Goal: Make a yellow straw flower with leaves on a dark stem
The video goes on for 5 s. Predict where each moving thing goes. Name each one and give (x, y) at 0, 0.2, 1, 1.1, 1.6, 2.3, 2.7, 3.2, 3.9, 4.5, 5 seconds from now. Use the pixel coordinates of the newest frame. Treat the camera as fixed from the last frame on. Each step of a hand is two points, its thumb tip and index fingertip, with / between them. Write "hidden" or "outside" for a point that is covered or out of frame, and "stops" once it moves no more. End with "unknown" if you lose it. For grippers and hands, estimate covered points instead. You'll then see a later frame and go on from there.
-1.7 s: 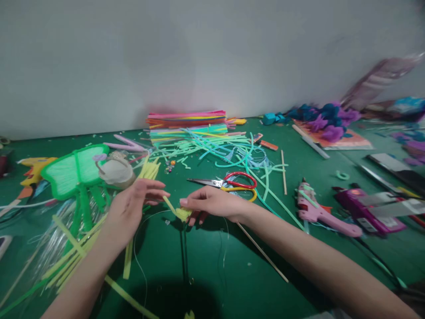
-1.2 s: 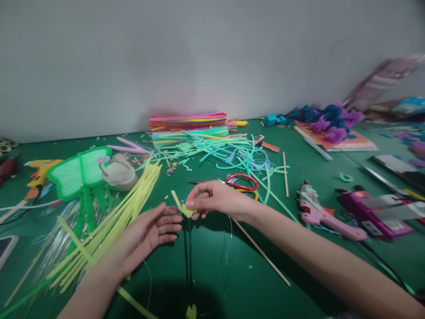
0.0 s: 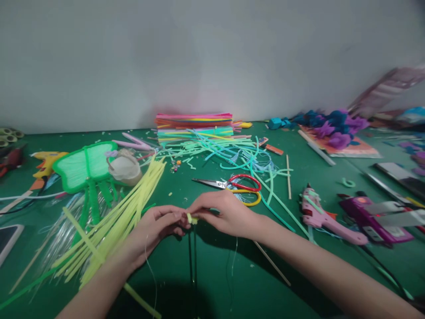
dark stem with yellow flower pieces and clear loop: (193, 248) (192, 246) (194, 243) (194, 243) (193, 242) (186, 244) (185, 246) (182, 246) (185, 243) (186, 243) (186, 239)
scissors with red and yellow handles: (230, 186) (230, 186) (230, 186) (230, 186) (230, 186) (229, 187) (230, 189) (244, 196) (222, 236) (215, 220) (211, 214)
left hand: (187, 214)/(189, 217) (182, 208)/(187, 219) (192, 215)/(186, 224) (192, 216)/(187, 222) (188, 214)/(186, 222) (192, 216)/(196, 209) (188, 215)/(193, 216) (184, 216)/(190, 209) (176, 215)/(183, 199) (174, 209)/(182, 200) (175, 205)/(178, 199)
right hand: (196, 214)/(186, 218) (196, 211)/(188, 213) (197, 217)/(199, 217) (197, 215)/(199, 217) (197, 210)/(197, 217) (242, 199)/(235, 190) (247, 193)/(232, 182) (255, 208)/(240, 189) (228, 250)/(220, 220) (220, 233)/(214, 205) (226, 221)/(217, 205)

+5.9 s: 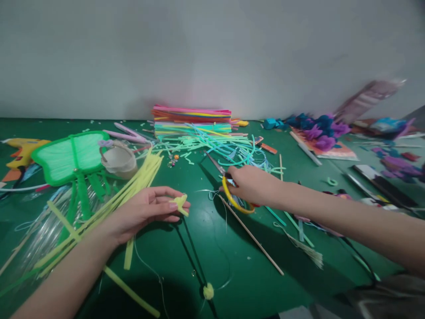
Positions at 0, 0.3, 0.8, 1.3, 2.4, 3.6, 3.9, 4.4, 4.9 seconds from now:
dark stem with yellow flower pieces and clear loop: (190, 239) (195, 239) (194, 239) (194, 243) (195, 243) (189, 205) (184, 182) (148, 194) (152, 191)
scissors with red and yellow handles: (227, 180) (234, 193) (234, 193) (234, 193) (234, 193) (234, 193) (234, 193) (234, 193) (226, 186)
left hand: (181, 204)/(183, 198) (187, 208)/(187, 200) (187, 208)/(186, 200) (187, 210)/(187, 202) (189, 211)/(188, 203) (147, 166)/(172, 175) (174, 195)/(180, 179) (173, 184)/(184, 183) (174, 180)/(185, 177)
right hand: (225, 186)/(232, 180) (195, 184)/(201, 195) (188, 203)/(194, 208) (191, 206)/(195, 210) (193, 205)/(195, 211) (195, 165)/(197, 171) (213, 158)/(210, 159) (198, 205)/(195, 211) (236, 197)/(234, 180)

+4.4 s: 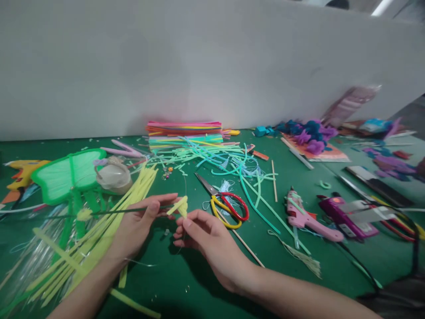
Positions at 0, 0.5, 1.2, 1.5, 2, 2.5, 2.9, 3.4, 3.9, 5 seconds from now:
dark stem with yellow flower pieces and clear loop: (136, 210) (141, 206) (131, 208) (131, 211) (138, 216) (136, 215) (138, 211) (136, 209) (140, 214) (143, 218)
scissors with red and yellow handles: (219, 197) (217, 196) (215, 205) (210, 211) (211, 203) (208, 201) (207, 202) (215, 204) (218, 208) (237, 207)
left hand: (161, 199)/(173, 196) (162, 195)/(175, 191) (151, 187)/(163, 180) (148, 190)/(160, 179) (154, 195)/(150, 178) (154, 194)/(150, 177) (161, 192)/(154, 180) (160, 192)/(149, 177) (157, 200)/(166, 183) (166, 210)/(171, 187)
right hand: (183, 218)/(182, 224) (227, 207)/(225, 190) (211, 229)/(217, 201) (214, 221)/(211, 202) (210, 211)/(211, 193) (216, 204)/(211, 194) (212, 202)/(211, 199) (213, 209)/(221, 204) (214, 203)/(210, 206) (191, 208)/(191, 213)

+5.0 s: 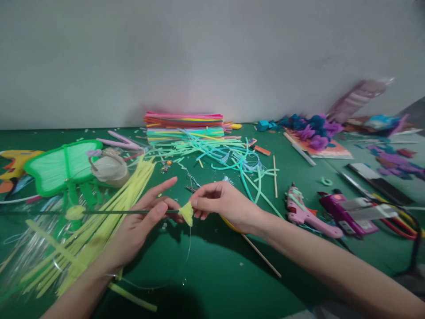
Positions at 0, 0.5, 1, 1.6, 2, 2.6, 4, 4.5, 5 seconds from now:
dark stem with yellow flower pieces and clear loop: (138, 212) (143, 209) (151, 211) (151, 211) (152, 223) (167, 242) (131, 217) (134, 214) (139, 216)
scissors with red and yellow handles: (227, 221) (227, 221) (227, 221) (227, 221) (227, 221) (227, 221) (224, 193) (213, 211) (206, 207)
left hand: (163, 204)/(169, 180) (169, 203)/(175, 183) (175, 204)/(181, 186) (177, 205)/(183, 198) (185, 211)/(187, 200) (193, 218)/(198, 206) (173, 208)/(179, 203) (174, 208)/(179, 202) (176, 207)/(179, 201)
right hand: (189, 202)/(189, 207) (186, 211)/(190, 213) (192, 204)/(193, 209) (198, 200)/(192, 199) (197, 205)/(194, 203) (196, 208)/(194, 207) (232, 204)/(226, 193) (220, 218)/(213, 200) (217, 212)/(209, 199)

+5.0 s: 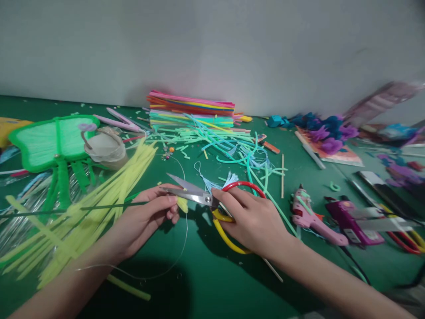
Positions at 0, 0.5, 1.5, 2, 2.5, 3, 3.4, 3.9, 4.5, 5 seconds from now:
dark stem with yellow flower pieces and clear loop: (135, 204) (138, 203) (138, 217) (139, 215) (138, 216) (144, 218) (145, 217) (143, 218) (141, 208) (169, 200)
scissors with red and yellow handles: (213, 201) (212, 200) (237, 190) stops
left hand: (178, 198)/(182, 191) (181, 199)/(183, 193) (185, 212)/(186, 211) (186, 213)/(181, 213) (187, 215)/(180, 215) (187, 208)/(181, 209) (186, 208)/(181, 209) (186, 207)/(181, 208) (179, 193)/(175, 192) (178, 191)/(179, 187)
right hand: (223, 208)/(215, 192) (217, 203)/(216, 196) (205, 203)/(198, 202) (193, 210)/(190, 208) (194, 209)/(190, 209) (188, 206)/(190, 203) (189, 206)/(191, 207) (187, 209)/(190, 206) (197, 186)/(185, 198) (218, 183)/(211, 179)

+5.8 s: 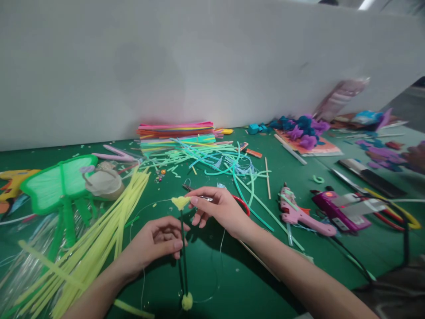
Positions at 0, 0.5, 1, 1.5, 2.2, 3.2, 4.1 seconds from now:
dark stem with yellow flower pieces and clear loop: (183, 239) (167, 237) (176, 244) (172, 257) (173, 260) (172, 258) (192, 220)
left hand: (186, 239)/(187, 230) (166, 215)/(161, 218) (176, 221)/(172, 222) (163, 232)/(168, 212) (164, 233)/(167, 221) (167, 221)/(166, 230) (128, 202)/(125, 200)
right hand: (191, 201)/(185, 199) (201, 183)/(184, 190) (187, 183)/(171, 196) (177, 226)/(167, 217) (173, 235)/(167, 222) (168, 222)/(166, 214) (196, 179)/(195, 178)

